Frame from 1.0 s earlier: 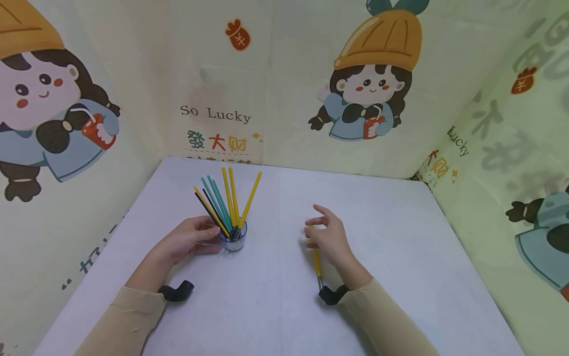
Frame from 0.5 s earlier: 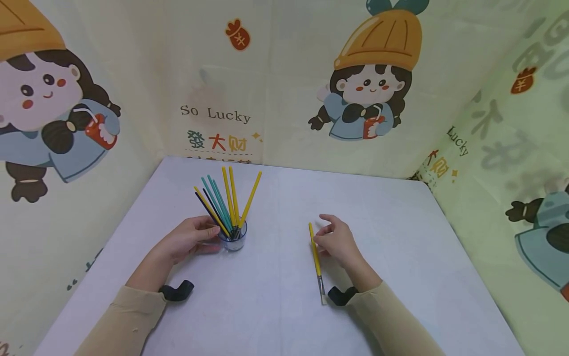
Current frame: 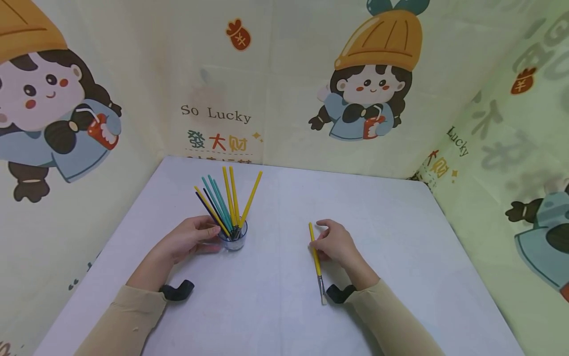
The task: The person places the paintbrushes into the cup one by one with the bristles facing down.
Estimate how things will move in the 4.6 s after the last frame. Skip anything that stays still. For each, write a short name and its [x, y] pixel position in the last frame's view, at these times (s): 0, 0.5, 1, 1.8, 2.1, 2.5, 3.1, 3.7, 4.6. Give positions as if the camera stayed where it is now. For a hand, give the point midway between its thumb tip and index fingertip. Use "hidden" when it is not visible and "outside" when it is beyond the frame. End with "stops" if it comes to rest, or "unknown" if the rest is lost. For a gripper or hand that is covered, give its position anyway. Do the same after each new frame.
yellow paintbrush: [317, 263] [318, 263] [317, 258] [300, 233] [292, 224] [281, 213] [272, 204] [260, 209] [254, 211]
right hand: [313, 236] [314, 239] [313, 232] [311, 207] [307, 199] [298, 190] [290, 184] [270, 192] [259, 201]

